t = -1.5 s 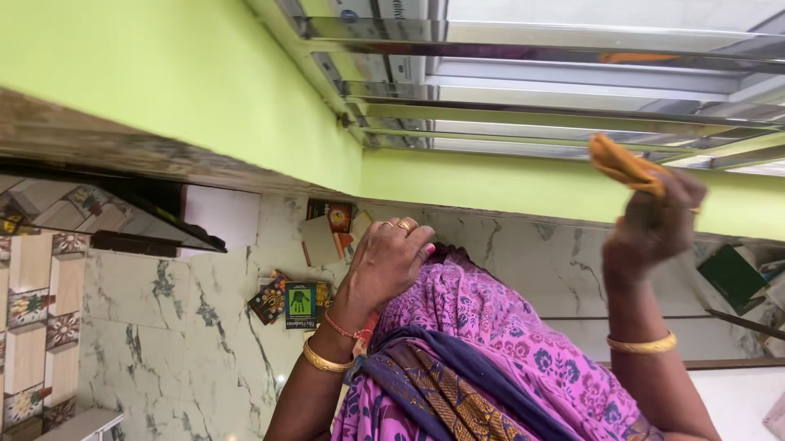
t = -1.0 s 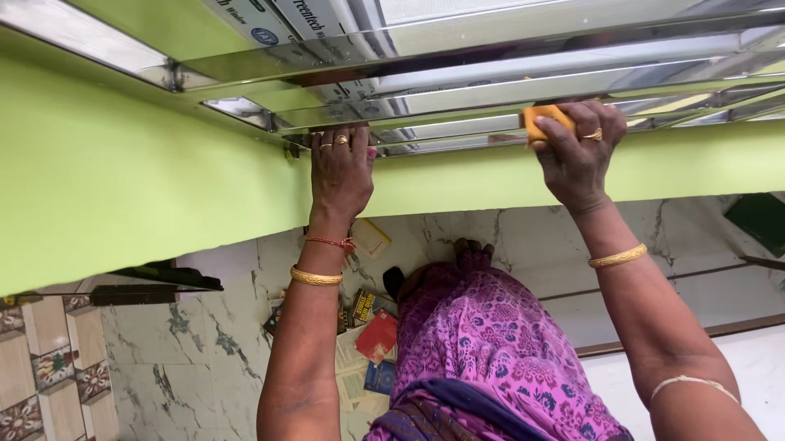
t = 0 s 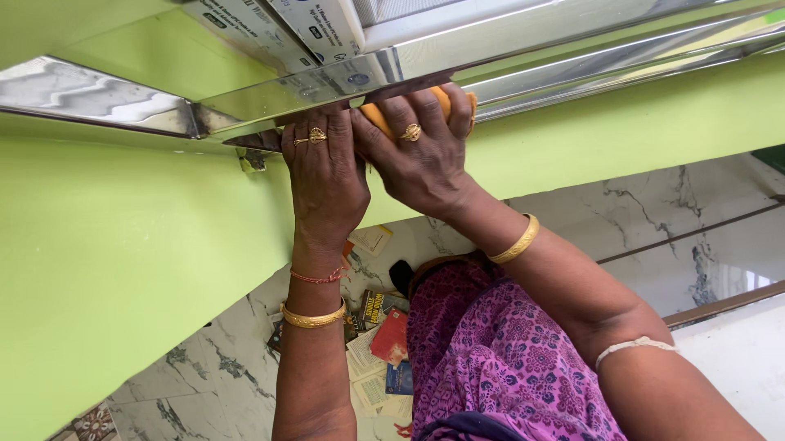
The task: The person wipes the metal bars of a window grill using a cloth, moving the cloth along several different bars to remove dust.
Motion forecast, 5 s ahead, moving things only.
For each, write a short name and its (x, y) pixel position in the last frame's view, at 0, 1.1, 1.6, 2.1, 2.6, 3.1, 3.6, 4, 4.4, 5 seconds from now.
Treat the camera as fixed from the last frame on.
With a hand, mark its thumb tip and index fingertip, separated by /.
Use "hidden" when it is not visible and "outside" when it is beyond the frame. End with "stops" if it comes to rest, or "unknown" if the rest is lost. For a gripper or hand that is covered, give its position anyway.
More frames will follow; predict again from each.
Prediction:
orange cloth: (411, 111) (622, 62) (668, 36) (656, 40) (625, 32) (700, 15) (551, 60) (548, 62) (543, 35) outside
left hand: (361, 137)/(339, 92) (410, 119)/(385, 92) (458, 99)/(426, 79) (502, 90)/(463, 83) (478, 83)/(448, 75) (484, 84)/(456, 67) (478, 92)/(453, 70) (401, 120)/(374, 82) (354, 88)/(327, 42) (343, 66)/(333, 31)
right hand: (371, 130)/(359, 106) (567, 86)/(570, 56) (622, 55)/(631, 38) (617, 55)/(625, 41) (587, 55)/(589, 30) (695, 29)/outside (512, 81)/(517, 61) (512, 85)/(516, 63) (507, 112)/(516, 85) (494, 53)/outside

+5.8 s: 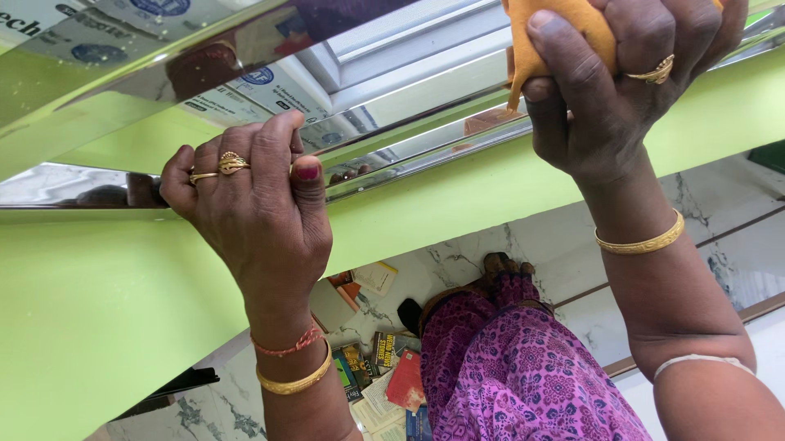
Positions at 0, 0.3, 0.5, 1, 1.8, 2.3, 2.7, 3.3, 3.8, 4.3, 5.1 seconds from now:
orange cloth: (570, 31) (530, 32) (640, 8) (729, 4) (372, 102) (449, 72) (469, 62) (500, 53) (623, 11) (647, 7) outside
left hand: (308, 143)/(295, 126) (418, 109)/(388, 76) (412, 109)/(381, 81) (403, 111)/(376, 87) (300, 157)/(273, 122) (309, 152)/(290, 119) (331, 147)/(321, 108) (419, 116)/(398, 75) (519, 93)/(475, 46) (506, 89)/(476, 41) (399, 125)/(381, 89)
right hand: (527, 89)/(525, 20) (502, 99)/(493, 44) (627, 55)/outside outside (356, 147)/(330, 110) (417, 142)/(403, 80) (448, 122)/(436, 74) (481, 119)/(465, 69) (577, 77)/(580, 20) unknown

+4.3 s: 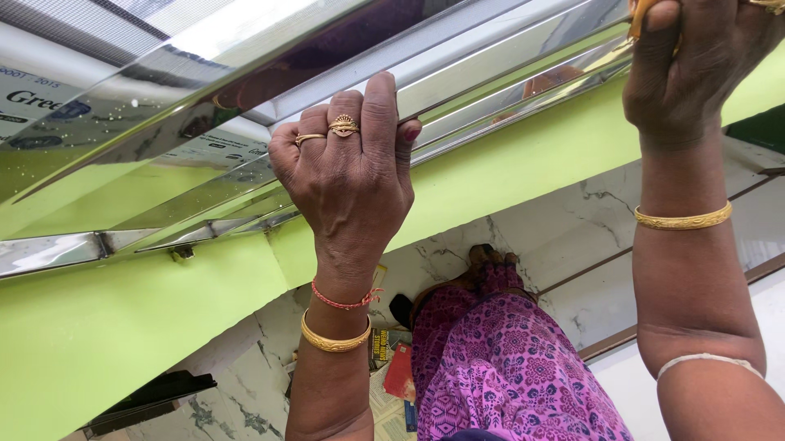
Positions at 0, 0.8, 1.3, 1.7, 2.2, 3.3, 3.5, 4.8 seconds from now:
orange cloth: (533, 38) (567, 31) (438, 72) (327, 125) (268, 145) (344, 111) (355, 104) (552, 28)
left hand: (413, 117)/(380, 75) (322, 152)/(299, 121) (272, 175)/(249, 146) (254, 185)/(233, 153) (243, 191)/(207, 152) (299, 163)/(262, 123) (297, 161)/(273, 121) (363, 140)/(333, 98)

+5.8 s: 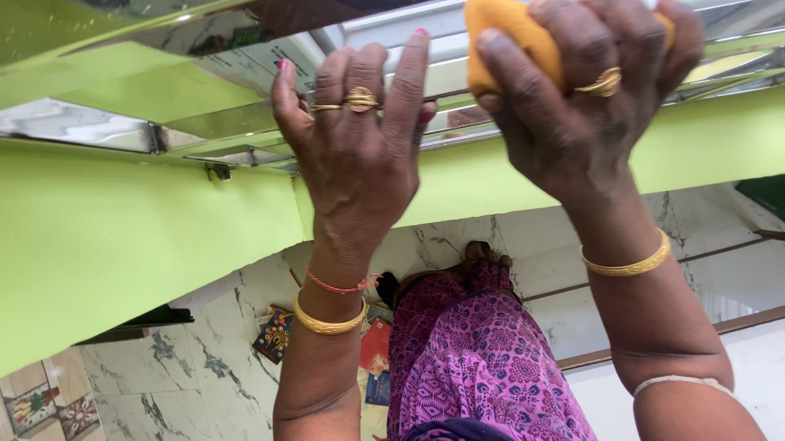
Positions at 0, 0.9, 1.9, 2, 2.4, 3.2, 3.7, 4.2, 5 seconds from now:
orange cloth: (534, 43) (478, 94) (453, 65) (444, 61) (541, 27) (638, 8) outside outside (643, 98)
left hand: (424, 102)/(404, 43) (302, 166)/(264, 121) (223, 148)/(175, 56) (235, 148)/(192, 48) (263, 126)/(224, 59) (466, 115)/(412, 25) (480, 81)/(435, 27) (477, 93)/(416, 42) (389, 185)/(354, 123)
right hand: (493, 101)/(492, 46) (476, 126)/(471, 106) (441, 140)/(403, 71) (431, 141)/(399, 64) (479, 109)/(464, 16) (561, 88)/outside outside (718, 59)/outside (606, 140)/(626, 78)

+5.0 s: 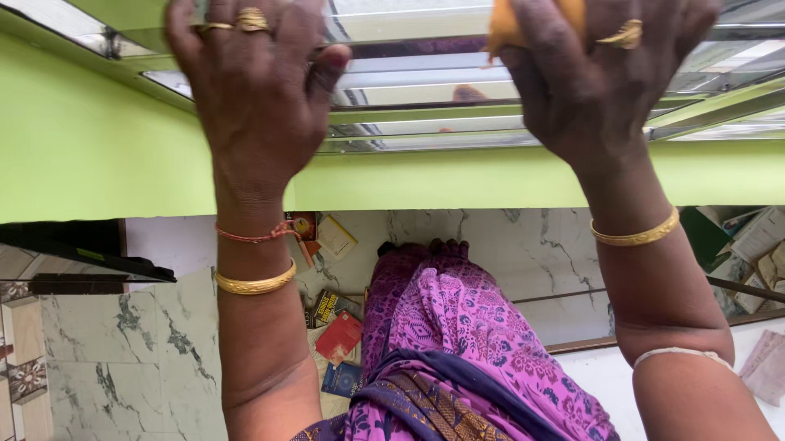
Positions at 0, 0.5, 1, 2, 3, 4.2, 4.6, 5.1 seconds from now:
orange cloth: (540, 18) (378, 105) (428, 101) (440, 61) (585, 45) (655, 39) (609, 45) (519, 59)
left hand: (330, 60)/(309, 5) (312, 111)/(300, 63) (298, 101)/(290, 60) (364, 91)/(335, 49) (504, 87)/(473, 31) (441, 91)/(390, 44) (324, 88)/(282, 56) (296, 95)/(268, 55)
right hand: (515, 59)/outside (400, 125)/(395, 93) (451, 107)/(440, 88) (427, 100)/(402, 60) (545, 104)/(545, 55) (579, 96)/(612, 28) (546, 98)/(566, 35) (475, 103)/(474, 47)

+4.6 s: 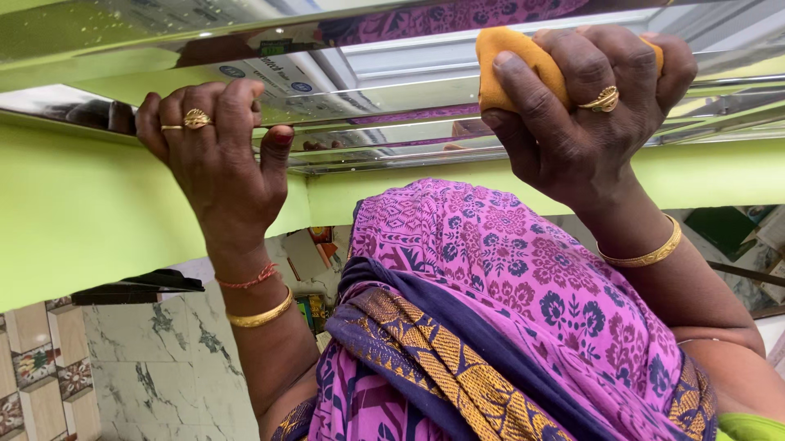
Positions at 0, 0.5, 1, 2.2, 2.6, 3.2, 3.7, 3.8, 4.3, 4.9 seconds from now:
orange cloth: (537, 69) (458, 87) (334, 89) (696, 58) outside outside outside outside outside outside
left hand: (291, 125)/(255, 97) (266, 134)/(241, 98) (266, 131)/(249, 76) (384, 109)/(356, 86) outside outside outside outside outside outside
right hand: (491, 118)/(498, 63) (428, 127)/(416, 81) (343, 126)/(300, 91) (639, 93)/(659, 59) outside outside outside outside outside outside

